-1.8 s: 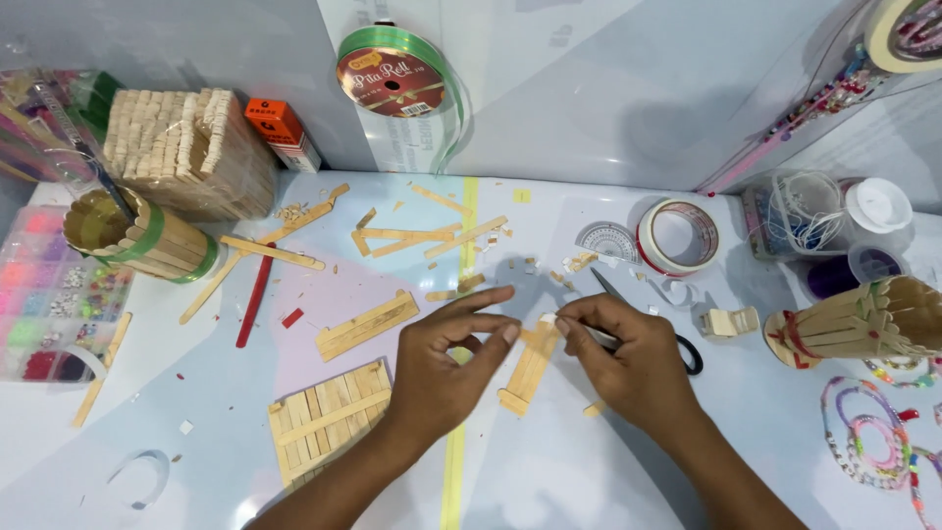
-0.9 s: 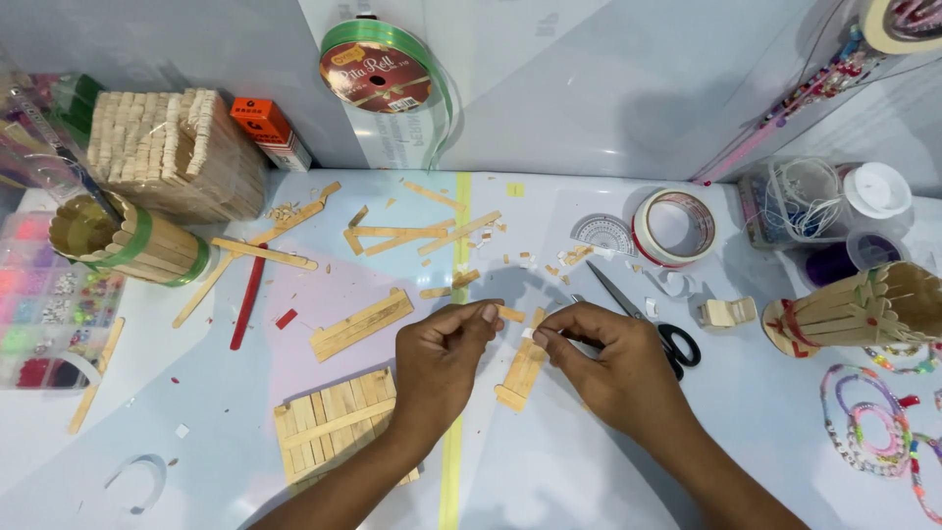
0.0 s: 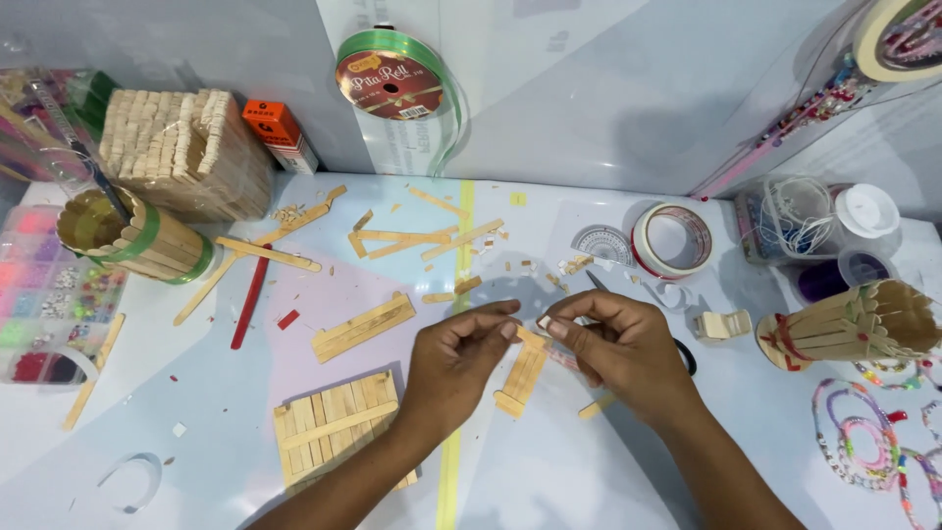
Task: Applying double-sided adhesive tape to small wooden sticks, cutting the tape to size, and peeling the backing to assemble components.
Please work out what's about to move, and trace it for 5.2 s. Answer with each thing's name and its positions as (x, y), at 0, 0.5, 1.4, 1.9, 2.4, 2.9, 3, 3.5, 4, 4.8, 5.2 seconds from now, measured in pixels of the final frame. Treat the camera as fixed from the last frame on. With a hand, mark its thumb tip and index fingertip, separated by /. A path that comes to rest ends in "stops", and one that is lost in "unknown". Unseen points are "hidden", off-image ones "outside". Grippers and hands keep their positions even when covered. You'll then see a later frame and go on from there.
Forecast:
thin double-sided tape roll: (561, 347) (554, 372) (565, 365) stops
left hand: (513, 328)/(521, 335) (510, 327)/(519, 326) (518, 346)/(529, 347) stops
right hand: (551, 327)/(552, 332) (534, 345)/(534, 351) (554, 354)/(549, 359) (554, 357)/(549, 364) (551, 352)/(549, 359) stops

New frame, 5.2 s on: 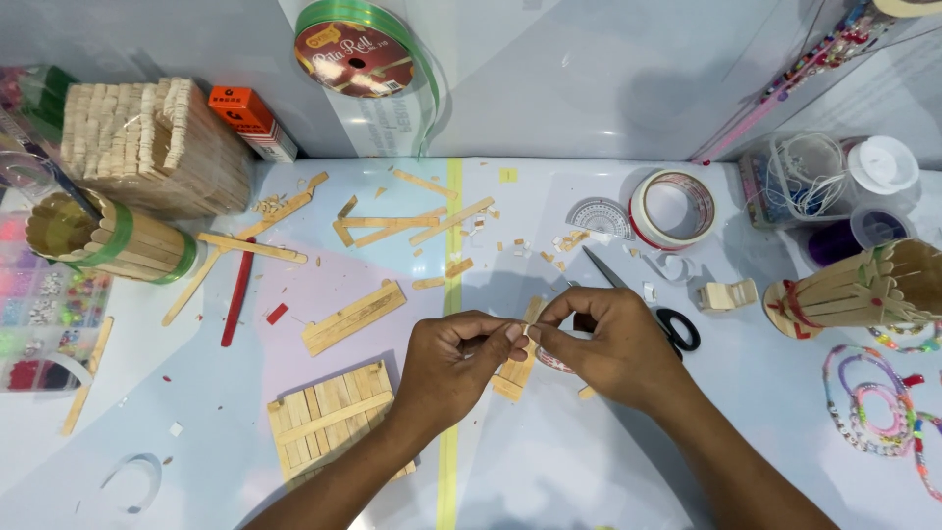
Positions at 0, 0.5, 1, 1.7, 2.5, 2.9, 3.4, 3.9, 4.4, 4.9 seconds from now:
thin double-sided tape roll: (556, 356) (550, 353) (542, 356) (550, 363) (558, 341) stops
left hand: (513, 331)/(525, 331) (520, 337)/(524, 329) (502, 322)/(503, 327) (501, 322)/(501, 322) (505, 325)/(507, 327) (507, 326)/(505, 325) (506, 328)/(506, 328) (507, 328)/(507, 328) stops
right hand: (538, 334)/(537, 342) (533, 332)/(533, 339) (529, 345)/(515, 329) (542, 346)/(534, 311) (541, 329)/(537, 333) (539, 328)/(537, 331) (537, 326)/(535, 332) (539, 326)/(537, 332) (532, 329)/(529, 331) (539, 326)/(527, 317)

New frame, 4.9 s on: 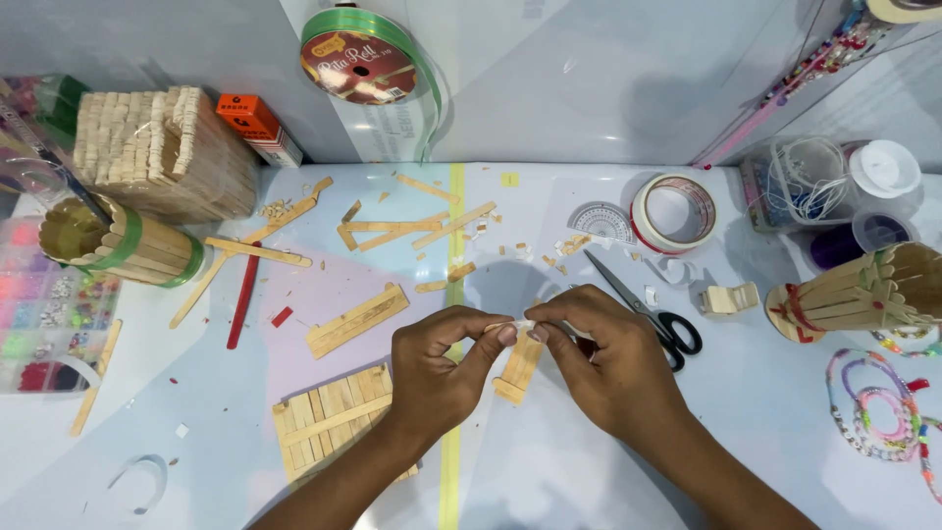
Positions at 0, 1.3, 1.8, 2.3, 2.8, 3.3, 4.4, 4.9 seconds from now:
thin double-sided tape roll: (561, 337) (556, 259) (517, 270) (500, 262) (510, 272) (498, 269) (519, 281) (519, 281)
small wooden stick piece: (514, 325) (529, 327) (515, 322) (500, 306) (509, 313) (499, 309) (507, 322) (508, 323)
black-handled scissors: (646, 314) (646, 314) (646, 314) (641, 309) (637, 307) (626, 370) (563, 354) (557, 352)
left hand: (511, 329)/(515, 329) (517, 337)/(526, 341) (509, 326)/(520, 322) (495, 312)/(501, 314) (504, 319)/(511, 328) (496, 316)/(503, 317) (507, 333)/(514, 332) (509, 334)/(515, 331)
right hand: (540, 329)/(527, 320) (552, 311)/(550, 302) (515, 327)/(522, 307) (662, 334)/(648, 299) (646, 343)/(652, 313) (649, 402)/(625, 356) (604, 393)/(560, 353) (591, 388)/(548, 354)

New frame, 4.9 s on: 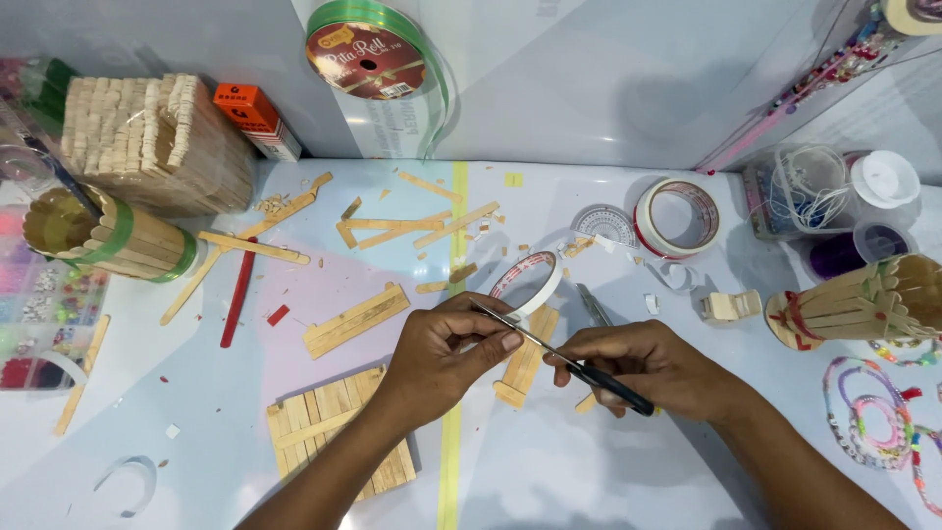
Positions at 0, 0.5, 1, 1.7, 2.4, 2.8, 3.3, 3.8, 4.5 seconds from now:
thin double-sided tape roll: (525, 286) (521, 284) (519, 282) (518, 283) (487, 259) (459, 258) (513, 307) (545, 294) (557, 210)
small wooden stick piece: (514, 328) (511, 327) (510, 326) (510, 330) (468, 294) (442, 310) (468, 361) (449, 327) hidden
black-handled scissors: (567, 361) (561, 360) (559, 360) (556, 352) (636, 300) (661, 328) (659, 345) (652, 403) (652, 403)
left hand: (515, 340)/(521, 336) (514, 338)/(519, 335) (513, 336)/(517, 336) (516, 344)/(521, 341) (480, 310)/(483, 318) (445, 299)/(456, 296) (478, 347)/(480, 354) (455, 306)/(466, 315) (464, 302)/(472, 308)
right hand: (598, 397)/(554, 361) (593, 394)/(549, 358) (589, 393)/(546, 351) (586, 387)/(547, 348) (643, 344)/(623, 297) (684, 366)/(681, 330) (578, 322)/(570, 257) (584, 275)/(564, 265) (552, 234)/(546, 232)

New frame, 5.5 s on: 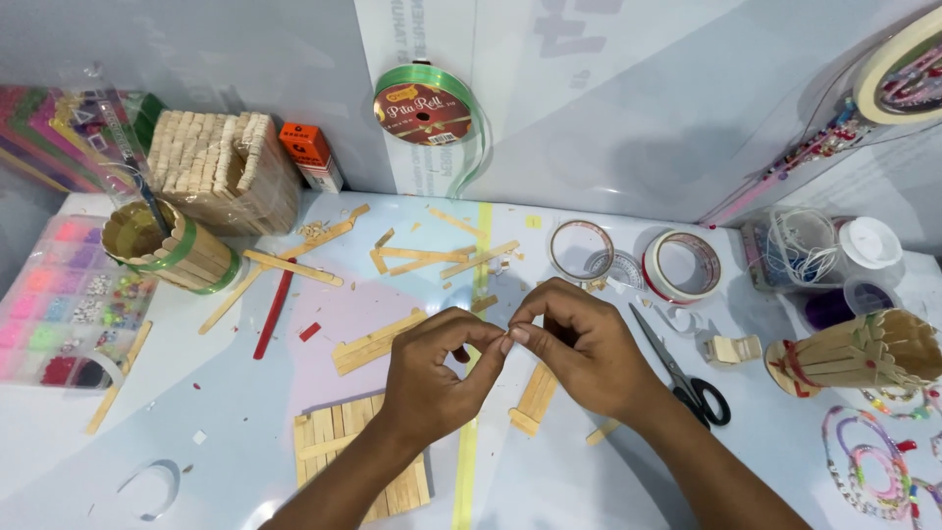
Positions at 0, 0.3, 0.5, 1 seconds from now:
left hand: (508, 340)/(504, 351) (508, 340)/(502, 352) (503, 336)/(500, 343) (487, 327)/(502, 341)
right hand: (514, 329)/(514, 336) (518, 324)/(524, 338) (532, 312)/(534, 320) (532, 332)/(519, 332)

